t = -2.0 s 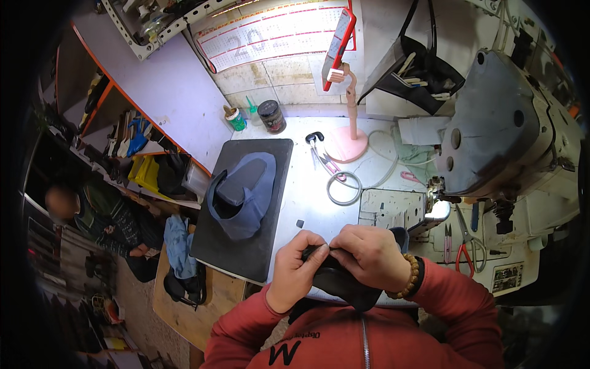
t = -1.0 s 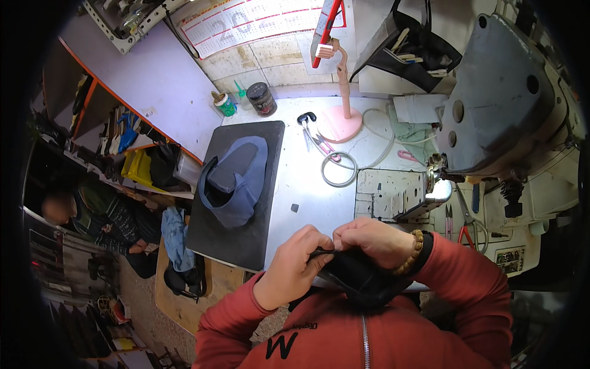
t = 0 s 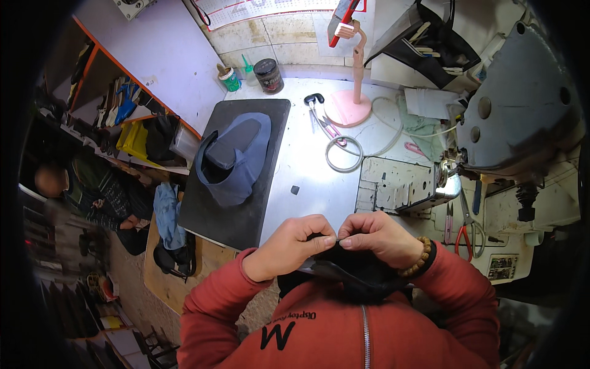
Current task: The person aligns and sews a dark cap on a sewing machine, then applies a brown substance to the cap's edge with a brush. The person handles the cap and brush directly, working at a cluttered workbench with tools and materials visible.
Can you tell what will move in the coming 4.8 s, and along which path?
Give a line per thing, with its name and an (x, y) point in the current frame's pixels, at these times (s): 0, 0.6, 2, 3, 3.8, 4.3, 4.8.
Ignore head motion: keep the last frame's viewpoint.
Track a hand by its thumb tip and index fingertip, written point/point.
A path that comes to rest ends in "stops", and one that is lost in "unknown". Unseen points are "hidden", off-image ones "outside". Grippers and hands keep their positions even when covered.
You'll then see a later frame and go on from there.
left hand: (334, 239)/(329, 246) (332, 246)/(333, 248) (337, 250)/(335, 240) (335, 250)/(344, 232) (338, 246)/(340, 241) (339, 248)/(338, 242) (346, 250)/(337, 254)
right hand: (343, 244)/(342, 245) (346, 242)/(342, 244) (349, 234)/(349, 238) (358, 243)/(352, 227) (354, 239)/(351, 242) (362, 243)/(358, 248) (359, 247)/(356, 251)

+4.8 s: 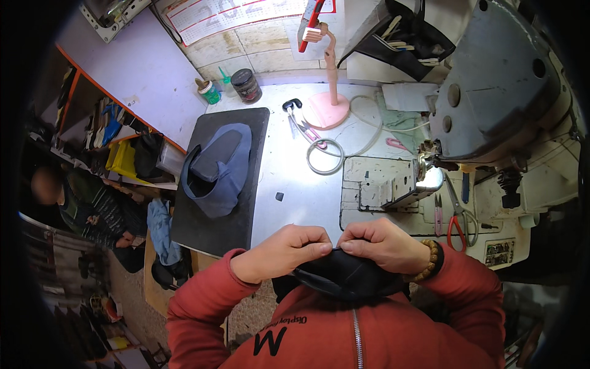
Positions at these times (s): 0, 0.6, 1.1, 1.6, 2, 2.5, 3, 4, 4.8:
dark blue fabric piece with black lining (cap or shoe upper): (347, 274) (347, 267) (333, 261) (321, 245) (337, 268) (350, 266) (348, 268) (336, 261) (346, 271)
left hand: (330, 252)/(323, 256) (328, 247)/(331, 238) (311, 259)/(316, 259) (317, 272)/(317, 277) (317, 259)/(313, 260) (324, 246)/(320, 238) (327, 259)/(324, 246) (320, 241)/(327, 236) (338, 248)/(333, 240)
right hand: (344, 248)/(342, 252) (345, 253)/(341, 226) (339, 257)/(340, 246) (353, 271)/(347, 273) (345, 254)/(348, 251) (334, 243)/(336, 243) (338, 243)/(340, 250) (338, 245)/(341, 243) (349, 246)/(348, 244)

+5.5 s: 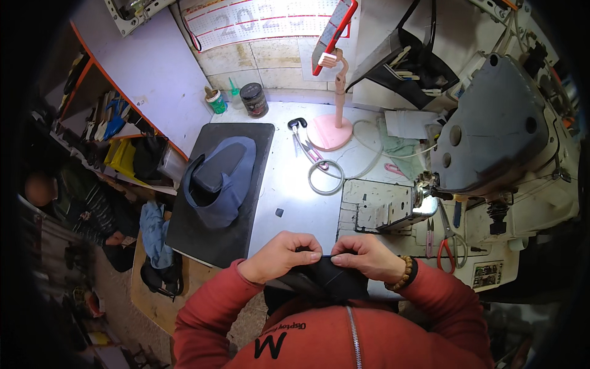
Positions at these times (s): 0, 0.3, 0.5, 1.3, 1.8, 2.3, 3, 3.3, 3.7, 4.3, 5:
dark blue fabric piece with black lining (cap or shoe upper): (330, 278) (330, 276) (327, 273) (324, 232) (324, 254) (315, 279) (359, 269) (377, 253) (391, 242) (389, 237) (389, 233)
left hand: (319, 256)/(319, 260) (316, 250)/(320, 252) (314, 255)/(319, 252) (298, 233)/(300, 222) (311, 259)/(315, 236) (327, 235)/(328, 235) (337, 236)/(359, 231) (371, 223)/(377, 213) (401, 215)/(397, 202) (399, 217)/(393, 198) (398, 214)/(395, 197)
right hand: (333, 259)/(333, 259) (336, 257)/(334, 256) (340, 258)/(336, 249) (338, 261)/(330, 250) (336, 249)/(323, 251) (340, 301)/(331, 285) (377, 290)/(366, 265) (396, 269)/(387, 246) (405, 254)/(398, 233) unknown

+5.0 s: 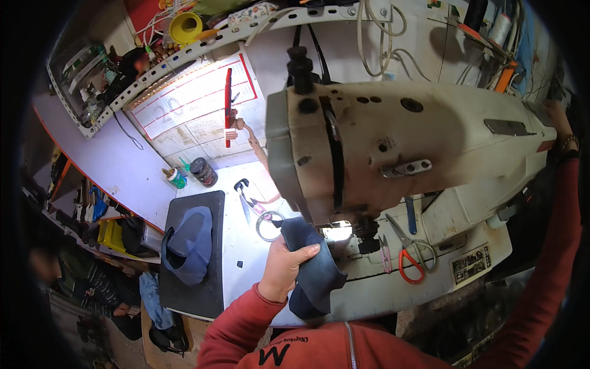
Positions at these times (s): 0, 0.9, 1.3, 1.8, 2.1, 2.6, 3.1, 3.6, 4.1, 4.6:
dark blue fabric piece with black lining (cap or shoe upper): (314, 264) (311, 258) (310, 258) (310, 259) (310, 253) (313, 264) (311, 260) (313, 259) (301, 260) (291, 273)
left hand: (317, 246)/(313, 231) (319, 234)/(319, 219) (317, 233)/(318, 217) (313, 231)/(314, 218) (312, 256)/(314, 246) (316, 256)/(321, 249) (318, 255)/(318, 248) (318, 253)/(318, 244) (306, 269)/(307, 256) (301, 294)/(299, 276)
right hand: (544, 108)/(543, 102) (544, 102)/(547, 111) (548, 105)/(547, 108) (556, 118)/(552, 107) (556, 116)/(552, 107) (556, 114)/(552, 105) (547, 103)/(543, 100) (550, 116)/(546, 99) (529, 195)/(529, 177) (314, 283)/(306, 283)

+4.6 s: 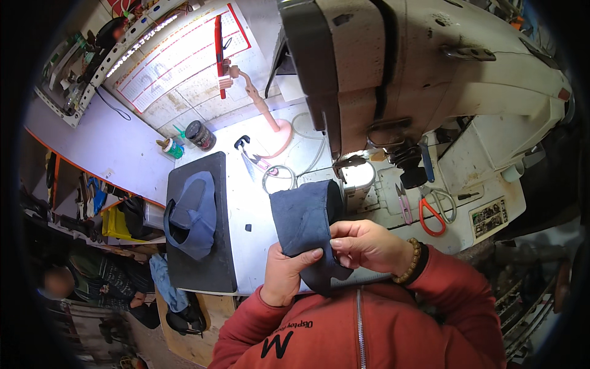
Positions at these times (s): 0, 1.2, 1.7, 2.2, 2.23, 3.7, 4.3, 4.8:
dark blue fabric piece with black lining (cap or shoe upper): (307, 231) (298, 230) (317, 235) (315, 237) (316, 238) (321, 279) (316, 268) (297, 263)
left hand: (320, 254)/(316, 234) (315, 258)/(322, 239) (305, 229)/(306, 233) (308, 224)/(308, 222) (310, 224)/(309, 222) (317, 275)/(315, 268) (301, 269)/(301, 258) (261, 240)/(282, 232)
right hand: (335, 239)/(325, 240) (313, 246)/(317, 215) (333, 236)/(321, 221) (326, 228)/(315, 218) (325, 227)/(314, 217) (330, 270)/(332, 267) (337, 268)/(330, 247) (321, 229)/(304, 220)

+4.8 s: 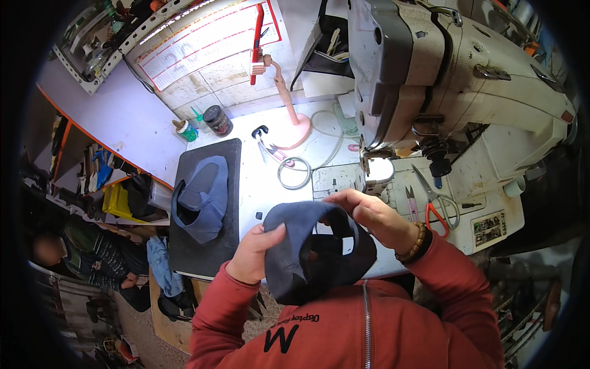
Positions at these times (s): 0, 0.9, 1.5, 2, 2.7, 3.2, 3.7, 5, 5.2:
dark blue fabric piece with black lining (cap or shoe upper): (315, 249) (324, 232) (323, 235) (319, 240) (316, 271) (311, 255) (305, 258) (336, 232) (331, 226)
left hand: (282, 223)/(301, 218) (327, 252)/(318, 238) (301, 249)/(297, 235) (290, 244)/(281, 228) (316, 247)/(314, 240) (283, 222)/(276, 222) (277, 219)/(272, 209) (342, 216)/(341, 207) (342, 225)/(338, 210)
right hand: (345, 215)/(325, 208) (336, 214)/(331, 204) (339, 222)/(340, 204) (342, 223)/(341, 206) (329, 252)/(331, 249) (335, 248)/(342, 250) (341, 258)/(331, 251) (366, 219)/(346, 219) (357, 220)/(338, 226)

